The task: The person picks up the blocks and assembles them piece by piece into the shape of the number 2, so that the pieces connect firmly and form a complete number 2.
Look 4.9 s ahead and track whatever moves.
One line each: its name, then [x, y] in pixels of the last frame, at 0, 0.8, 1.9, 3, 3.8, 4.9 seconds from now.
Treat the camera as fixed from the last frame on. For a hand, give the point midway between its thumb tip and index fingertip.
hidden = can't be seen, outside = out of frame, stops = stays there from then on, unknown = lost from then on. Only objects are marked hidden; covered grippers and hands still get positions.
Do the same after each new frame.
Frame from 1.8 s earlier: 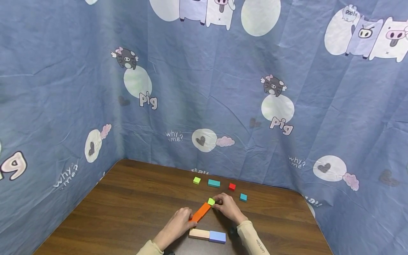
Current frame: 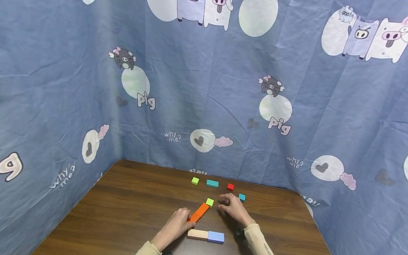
small teal block: [242, 197] [242, 197] [242, 197] [241, 197] [238, 198] [228, 198]
right hand: [213, 200] [218, 198] [234, 193] [237, 197] [235, 199] [224, 198]

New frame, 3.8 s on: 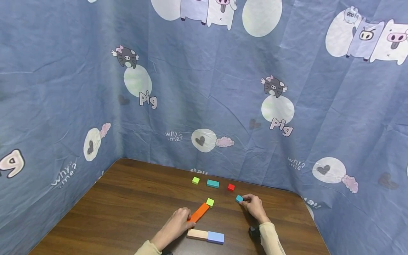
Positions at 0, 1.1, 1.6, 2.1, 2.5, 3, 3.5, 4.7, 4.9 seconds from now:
small teal block: [239, 199] [228, 198] [225, 197] [223, 197] [219, 197] [216, 196] [214, 196] stops
right hand: [235, 200] [224, 198] [220, 197] [219, 196] [215, 195] [212, 195] [210, 195] stops

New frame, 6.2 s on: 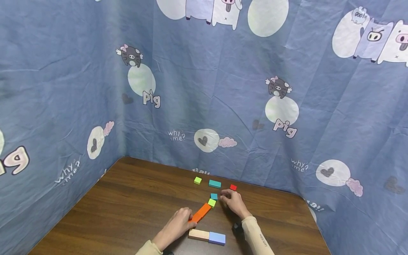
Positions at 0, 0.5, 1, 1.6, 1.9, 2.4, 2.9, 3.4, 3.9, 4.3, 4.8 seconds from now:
small red block: [233, 187] [233, 187] [233, 187] [233, 188] [233, 188] [233, 188] [229, 190] [222, 191] [221, 191] [219, 190] [216, 189]
right hand: [215, 194] [223, 191] [228, 188] [229, 187] [229, 187] [228, 187] [226, 189] [218, 190] [218, 189] [216, 188] [213, 188]

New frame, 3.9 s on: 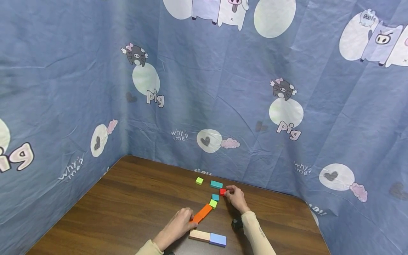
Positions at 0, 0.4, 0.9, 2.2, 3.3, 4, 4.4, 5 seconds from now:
small red block: [223, 192] [221, 191] [218, 190] [214, 190] stops
left hand: [189, 222] [189, 222] [189, 222] [189, 222] [189, 222] [192, 215] [190, 204] [201, 183]
right hand: [220, 190] [217, 189] [215, 189] [211, 190] [214, 187] [211, 194] stops

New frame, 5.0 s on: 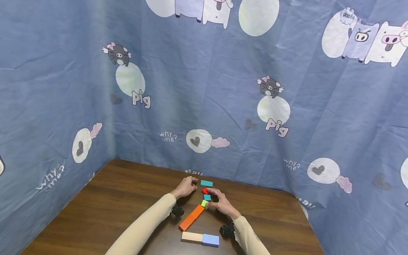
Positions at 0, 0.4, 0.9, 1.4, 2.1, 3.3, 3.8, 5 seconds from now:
long teal block: [207, 183] [207, 183] [206, 184] [198, 184] stops
left hand: [192, 184] [196, 180] [197, 182] [189, 182] [186, 184] [187, 184] [184, 180] [182, 174]

